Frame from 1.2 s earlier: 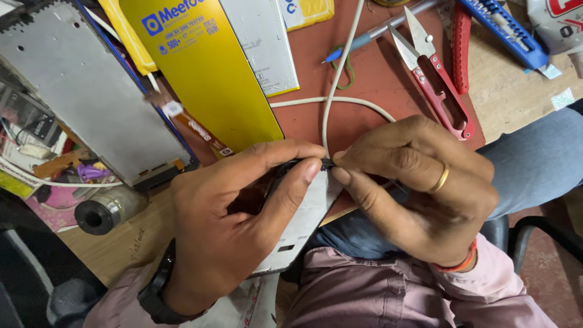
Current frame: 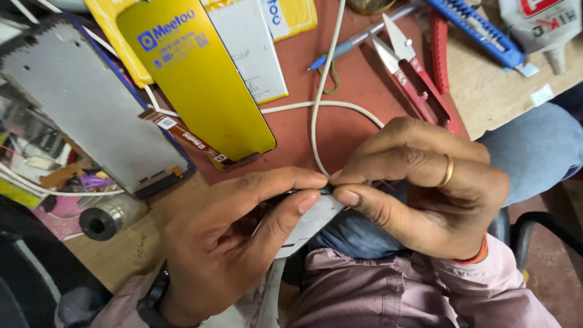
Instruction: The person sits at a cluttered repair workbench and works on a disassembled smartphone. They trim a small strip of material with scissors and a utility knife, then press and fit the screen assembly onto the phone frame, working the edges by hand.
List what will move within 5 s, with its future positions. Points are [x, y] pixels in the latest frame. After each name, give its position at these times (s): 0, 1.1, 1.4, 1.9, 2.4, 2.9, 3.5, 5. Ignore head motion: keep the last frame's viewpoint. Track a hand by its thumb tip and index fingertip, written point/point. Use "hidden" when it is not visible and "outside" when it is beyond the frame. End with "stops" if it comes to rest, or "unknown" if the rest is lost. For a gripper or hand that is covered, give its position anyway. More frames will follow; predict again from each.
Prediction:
phone frame with silver metal plate: [302, 224] outside outside outside outside outside stops
left hand: [305, 194]/[306, 169] [385, 283]/[386, 275] [384, 285]/[387, 276] [388, 283]/[387, 273] [390, 282]/[389, 275] [389, 284]/[387, 275] [390, 290]/[384, 278] [383, 289]/[386, 282]
right hand: [341, 191]/[351, 168] [422, 291]/[424, 277] [421, 290]/[425, 275] [421, 287]/[430, 279] [421, 287]/[431, 279] [420, 286]/[428, 279] [417, 292]/[424, 278] [411, 296]/[424, 283]

